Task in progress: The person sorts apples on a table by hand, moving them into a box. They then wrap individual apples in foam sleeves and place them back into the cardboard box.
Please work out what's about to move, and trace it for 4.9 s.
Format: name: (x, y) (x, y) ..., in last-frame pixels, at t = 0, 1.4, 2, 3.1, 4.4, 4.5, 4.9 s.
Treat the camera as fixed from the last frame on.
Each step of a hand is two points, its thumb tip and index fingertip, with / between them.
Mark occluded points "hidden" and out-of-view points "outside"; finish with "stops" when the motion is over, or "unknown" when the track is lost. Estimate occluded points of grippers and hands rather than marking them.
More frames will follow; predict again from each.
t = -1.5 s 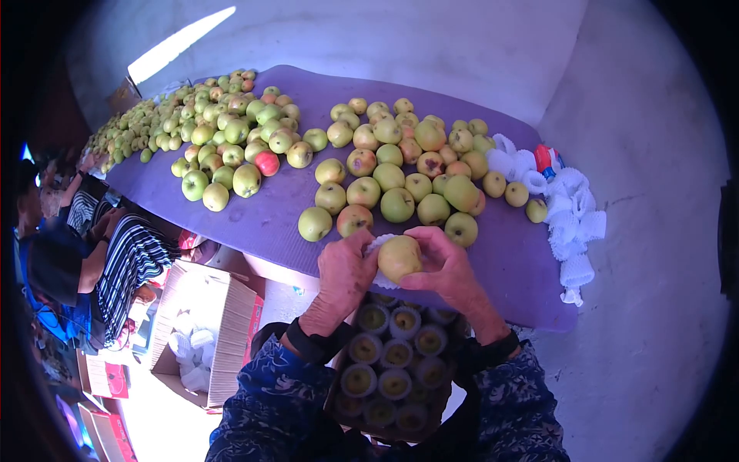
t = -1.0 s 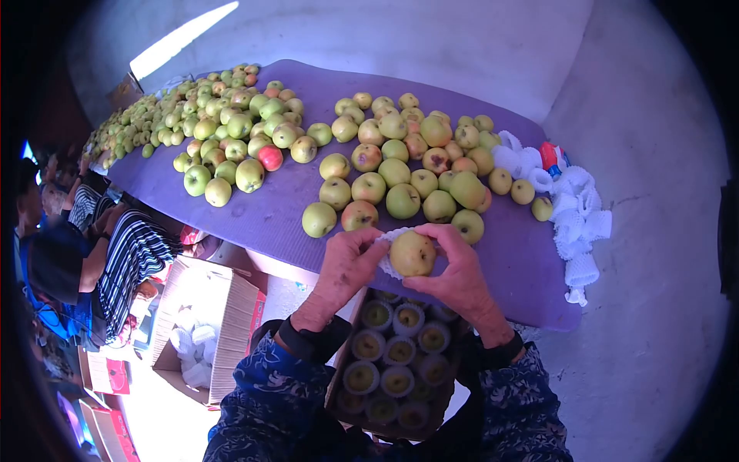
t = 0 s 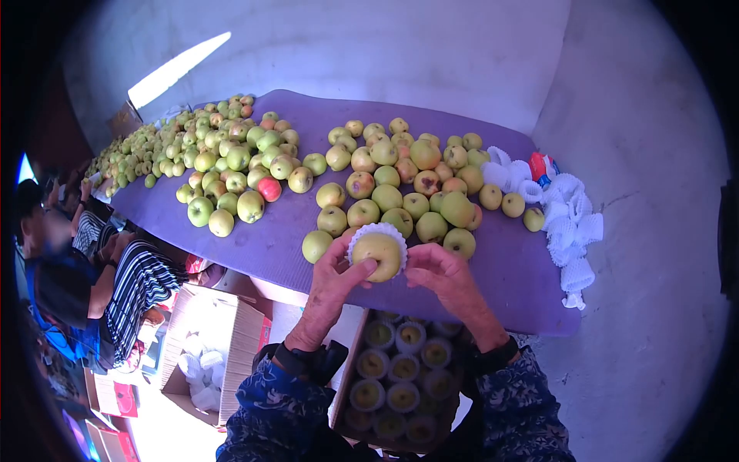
yellow-green apple: (376, 256) (381, 270) (389, 262) (391, 274) (381, 286) (369, 271) (369, 276)
white foam net sleeve: (378, 249) (384, 265) (389, 252) (391, 266) (380, 278) (369, 266) (369, 274)
left hand: (372, 261)/(365, 236) (384, 276)/(374, 248) (367, 256)/(372, 239) (362, 276)/(363, 253) (376, 281)/(371, 261) (360, 268)/(359, 251) (371, 284)/(366, 251)
right hand: (410, 275)/(405, 254) (413, 277)/(415, 272) (396, 272)/(404, 238) (389, 283)/(398, 244) (378, 299)/(386, 247) (383, 288)/(393, 241) (395, 277)/(392, 259)

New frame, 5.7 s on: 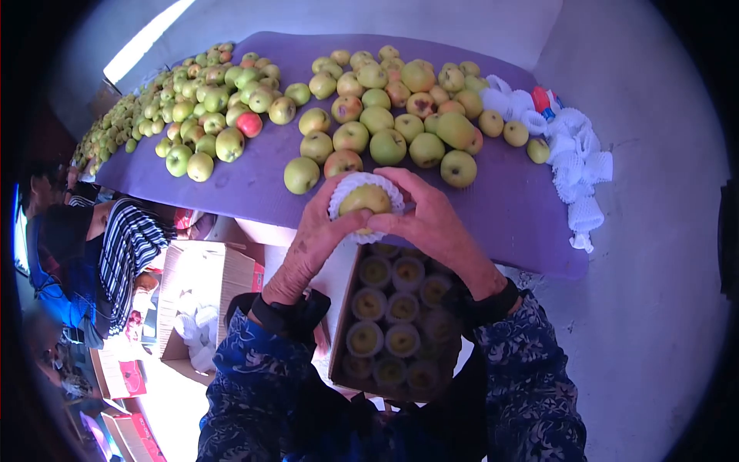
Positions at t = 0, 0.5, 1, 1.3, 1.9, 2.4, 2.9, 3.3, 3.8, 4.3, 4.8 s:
yellow-green apple: (365, 206) (367, 214) (364, 237) (362, 237) (371, 239) (451, 308) (391, 381) (380, 376) (372, 370) (361, 368) (362, 364)
white foam net sleeve: (366, 202) (368, 210) (363, 233) (361, 234) (369, 238) (434, 303) (389, 381) (378, 376) (372, 370) (361, 368) (362, 364)
left hand: (366, 215)/(358, 180) (370, 219)/(362, 189) (369, 243)/(360, 212) (367, 245)/(361, 214) (366, 245)/(359, 208) (359, 300)/(360, 288) (358, 369)/(380, 339) (364, 354)/(383, 340) (363, 345)/(380, 336) (362, 343)/(380, 334) (352, 341)/(362, 331)
right hand: (371, 221)/(380, 175) (376, 229)/(374, 193) (371, 250)/(370, 214) (369, 251)/(367, 217) (381, 243)/(376, 217) (450, 325)/(445, 267) (394, 387)/(395, 366) (383, 379)/(383, 367) (373, 374)/(375, 364) (362, 373)/(366, 365) (365, 369)/(371, 363)

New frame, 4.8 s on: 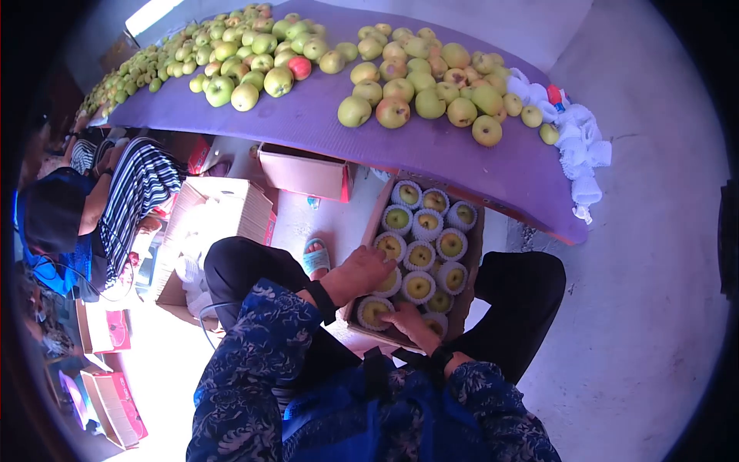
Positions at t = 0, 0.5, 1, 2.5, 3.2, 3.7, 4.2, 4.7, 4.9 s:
left hand: (378, 276)/(388, 267) (398, 332)/(393, 322) (402, 331)/(400, 317) (399, 322)/(393, 316) (406, 325)/(398, 319) (402, 331)/(396, 322) (408, 338)/(400, 325) stops
right hand: (378, 317)/(383, 312) (396, 317)/(397, 313) (391, 316)/(388, 309) (386, 312)/(385, 307) (388, 314)/(390, 310) (394, 315)/(397, 310) (388, 320)/(396, 310) (397, 317)/(401, 308) (394, 318)/(400, 309)

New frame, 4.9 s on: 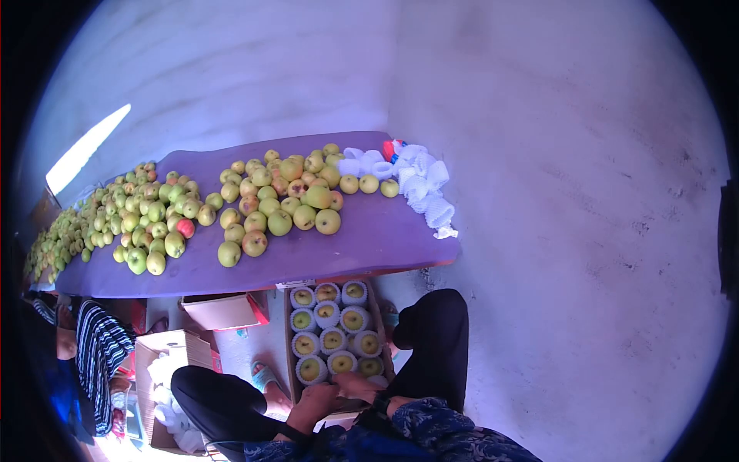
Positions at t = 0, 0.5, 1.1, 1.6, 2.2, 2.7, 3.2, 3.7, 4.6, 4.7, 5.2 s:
white foam net sleeve: (439, 214) (439, 214) (439, 214) (439, 214) (440, 212) (330, 248) (291, 275) (303, 287) (294, 297) stops
left hand: (342, 403)/(335, 396) (304, 362)/(297, 347) (277, 324)/(274, 310) (310, 326)/(311, 308) (317, 321)/(316, 305) (305, 279)/(294, 261) (285, 280)/(272, 262) (293, 287)/(285, 270) (279, 295)/(274, 288) stops
right hand: (335, 394)/(337, 386) (335, 397)/(337, 389) (333, 362)/(328, 347) (418, 249)/(426, 230) (426, 215)/(433, 211) (343, 277)/(334, 260) (306, 307)/(291, 294) (304, 289)/(305, 271) (319, 236)/(327, 218) (326, 225)/(338, 206) (323, 229)/(335, 217)

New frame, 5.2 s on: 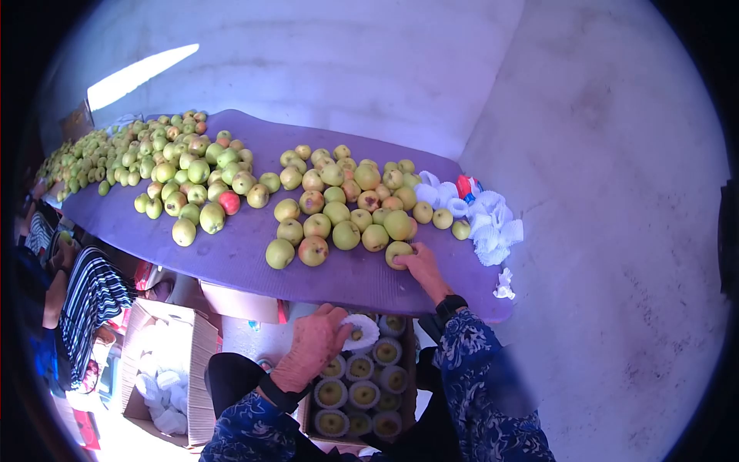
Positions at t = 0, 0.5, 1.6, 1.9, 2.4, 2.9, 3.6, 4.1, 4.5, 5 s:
white foam net sleeve: (359, 331) (351, 329) (343, 302) (345, 288) (340, 274) (367, 268) (384, 277) (388, 275) (374, 287) (369, 284)
yellow-green apple: (400, 255) (404, 267) (396, 290) (388, 281) (393, 273) (381, 295) (391, 287) (392, 287) (373, 299) (362, 289)
left hand: (348, 329)/(344, 319) (339, 325)/(335, 315) (331, 297)/(325, 289) (332, 283)/(327, 275) (329, 274)/(321, 264) (355, 274)/(342, 265) (373, 283)/(364, 280) (372, 284)/(368, 280) (380, 307)/(361, 282) (357, 286)/(359, 280)
right hand: (395, 258)/(407, 247) (402, 271)/(410, 262) (401, 290)/(392, 280) (392, 281)/(386, 268) (404, 286)/(395, 256) (386, 309)/(383, 271) (380, 302)/(396, 277) (375, 304)/(403, 273) (367, 316)/(386, 281) (384, 292)/(380, 285)

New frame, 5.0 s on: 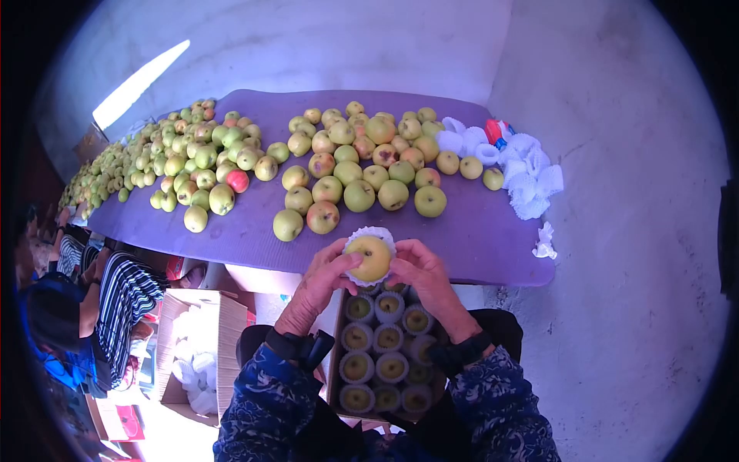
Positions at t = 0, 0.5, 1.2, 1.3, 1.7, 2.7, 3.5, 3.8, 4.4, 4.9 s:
white foam net sleeve: (369, 253) (371, 260) (370, 251) (372, 251) (370, 248) (382, 255) (354, 265) (361, 266) (356, 260) (366, 269)
yellow-green apple: (368, 258) (366, 270) (366, 258) (369, 259) (368, 255) (383, 258) (354, 267) (359, 271) (355, 261) (365, 271)
left hand: (358, 255)/(366, 247) (356, 271)/(366, 253) (362, 264)/(358, 243) (365, 265)/(357, 239) (366, 263)/(357, 237) (362, 277)/(357, 253) (350, 266)/(348, 249) (357, 274)/(350, 246) (351, 262)/(343, 236) (358, 267)/(362, 249)
right hand: (393, 260)/(391, 251) (393, 260)/(388, 256) (392, 261)/(388, 246) (396, 259)/(392, 243) (386, 270)/(390, 245) (386, 266)/(394, 242) (378, 276)/(380, 246) (386, 272)/(381, 257) (388, 276)/(400, 237) (367, 297)/(378, 247)

